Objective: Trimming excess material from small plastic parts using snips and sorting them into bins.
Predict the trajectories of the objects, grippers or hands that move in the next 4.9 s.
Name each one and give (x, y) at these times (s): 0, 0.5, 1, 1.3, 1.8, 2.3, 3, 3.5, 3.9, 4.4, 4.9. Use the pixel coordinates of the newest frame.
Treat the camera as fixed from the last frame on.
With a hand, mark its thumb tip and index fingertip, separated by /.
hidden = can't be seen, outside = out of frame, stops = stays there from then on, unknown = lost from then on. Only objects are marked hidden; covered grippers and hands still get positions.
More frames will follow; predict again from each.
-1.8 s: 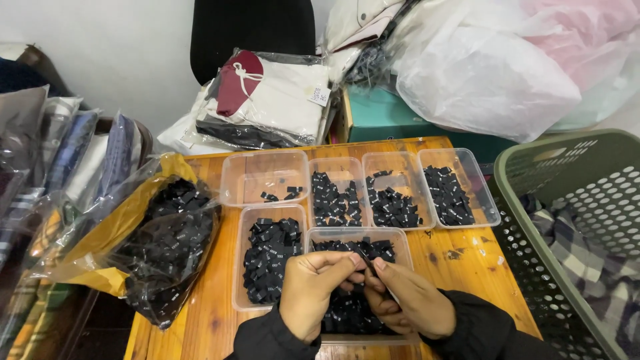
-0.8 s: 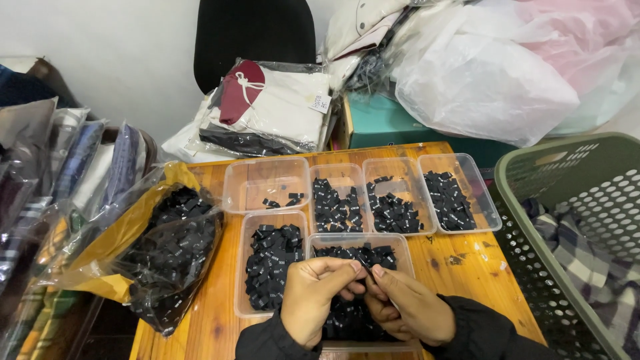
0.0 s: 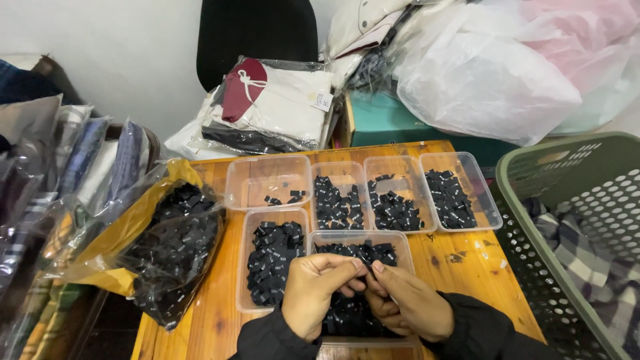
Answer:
black thread snips: (377, 279) (377, 280) (387, 273) (402, 259) (399, 255) (401, 257) (399, 257) (396, 258) (395, 260) (393, 275) (383, 281)
left hand: (357, 262)/(364, 265) (357, 262)/(363, 265) (356, 262)/(361, 257) (357, 260)/(362, 257) (371, 276)/(372, 264) (369, 276)/(365, 269) (365, 270)/(361, 267) (368, 274)/(366, 274) (373, 278)/(366, 280) (357, 262)/(361, 258) (359, 265)/(360, 257)
right hand: (375, 262)/(383, 294) (374, 263)/(382, 295) (389, 254)/(378, 286) (369, 273)/(369, 260) (376, 270)/(375, 266) (375, 269)/(375, 271) (373, 270)/(375, 273) (370, 274)/(371, 273) (372, 277)/(374, 277) (388, 258)/(382, 287) (381, 261)/(381, 295)

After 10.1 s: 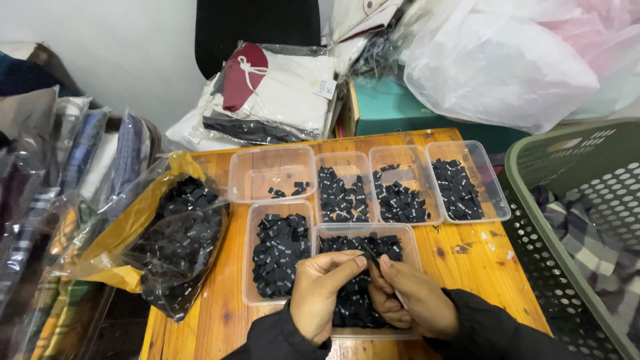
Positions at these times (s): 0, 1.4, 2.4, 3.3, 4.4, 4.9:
black thread snips: (385, 274) (385, 275) (385, 273) (401, 268) (404, 250) (405, 248)
left hand: (364, 260)/(365, 257) (364, 261)/(365, 259) (363, 261)/(363, 259) (358, 257)/(367, 249) (369, 268)/(379, 265) (369, 268)/(374, 268)
right hand: (381, 256)/(386, 290) (380, 256)/(386, 289) (380, 256)/(385, 290) (405, 240)/(386, 276) (375, 264)/(373, 265) (379, 258)/(375, 263)

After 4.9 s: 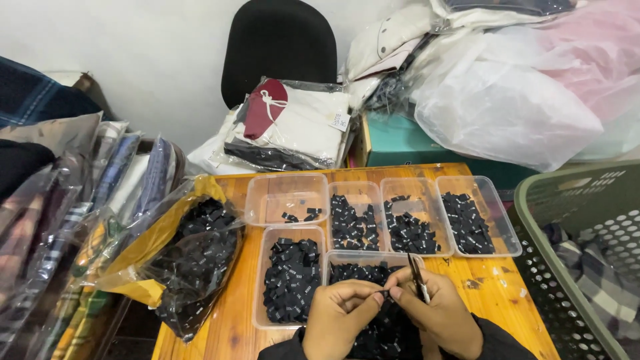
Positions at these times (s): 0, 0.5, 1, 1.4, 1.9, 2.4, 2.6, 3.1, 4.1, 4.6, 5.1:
black thread snips: (418, 278) (419, 279) (417, 278) (428, 263) (408, 270) (411, 271) (410, 273) (414, 274) (410, 272) (417, 278) (412, 279)
small black size tag: (385, 293) (386, 290) (385, 291) (365, 280) (380, 289) (381, 291) (381, 292) (382, 289) (379, 284) (382, 293) (382, 298)
left hand: (382, 295)/(387, 295) (382, 295)/(389, 291) (382, 296)/(385, 293) (363, 282)/(366, 280) (379, 295)/(381, 288) (374, 293)/(381, 292) (372, 292)/(379, 293) (370, 290)/(375, 286) (378, 289)/(376, 282) (383, 302)/(382, 293) (384, 307)/(386, 301)
right hand: (391, 286)/(387, 291) (393, 289)/(390, 291) (391, 289)/(391, 292) (399, 267)/(397, 268) (382, 284)/(385, 289) (389, 285)/(390, 289) (389, 286)/(390, 290) (390, 285)/(388, 281) (383, 287)/(383, 280) (385, 294)/(382, 279) (382, 294)/(379, 286)

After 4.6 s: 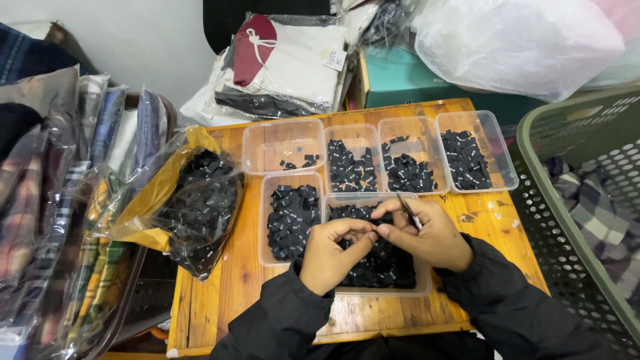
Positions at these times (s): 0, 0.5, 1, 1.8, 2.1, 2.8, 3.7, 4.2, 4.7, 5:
black thread snips: (410, 213) (405, 215) (403, 207) (390, 233) (390, 233) (386, 237) (387, 237) (399, 217) (404, 215) (404, 206)
small black size tag: (376, 229) (376, 234) (375, 230) (372, 227) (373, 229) (372, 233) (370, 232) (372, 224) (373, 226) (370, 215)
left hand: (377, 236)/(377, 228) (378, 241)/(380, 236) (377, 235)/(376, 230) (372, 232)/(371, 229) (374, 233)/(371, 230) (373, 236)/(370, 233) (372, 236)/(370, 233) (370, 230)/(368, 226) (371, 230)/(370, 223) (352, 215)/(357, 214)
right hand: (380, 230)/(376, 216) (376, 230)/(373, 222) (380, 224)/(379, 219) (383, 217)/(395, 255) (381, 220)/(398, 256) (379, 224)/(401, 255) (380, 223)/(401, 256) (372, 229)/(372, 230) (377, 228)/(375, 225) (377, 218)/(376, 215)

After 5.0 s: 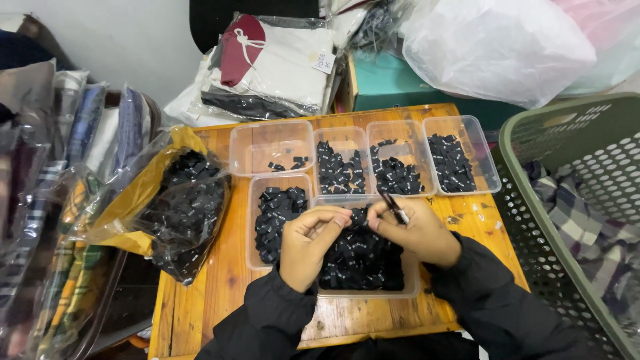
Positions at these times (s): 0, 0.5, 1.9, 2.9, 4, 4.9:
black thread snips: (394, 208) (365, 157) (406, 215) (406, 209) (409, 219) (414, 211)
small black size tag: (361, 217) (355, 168) hidden hidden hidden hidden
small black size tag: hidden hidden (370, 223) (374, 238) (379, 232) (379, 207)
left hand: (343, 217)/(348, 216) (356, 237)/(362, 235) (364, 234)/(366, 218) (363, 242)/(371, 234) (379, 235)/(377, 234) (375, 210)/(379, 208)
right hand: (367, 220)/(367, 217) (358, 166)/(365, 168) (382, 230)/(378, 229) (381, 227)/(378, 220) (382, 229)/(383, 236) (415, 193)/(395, 229)

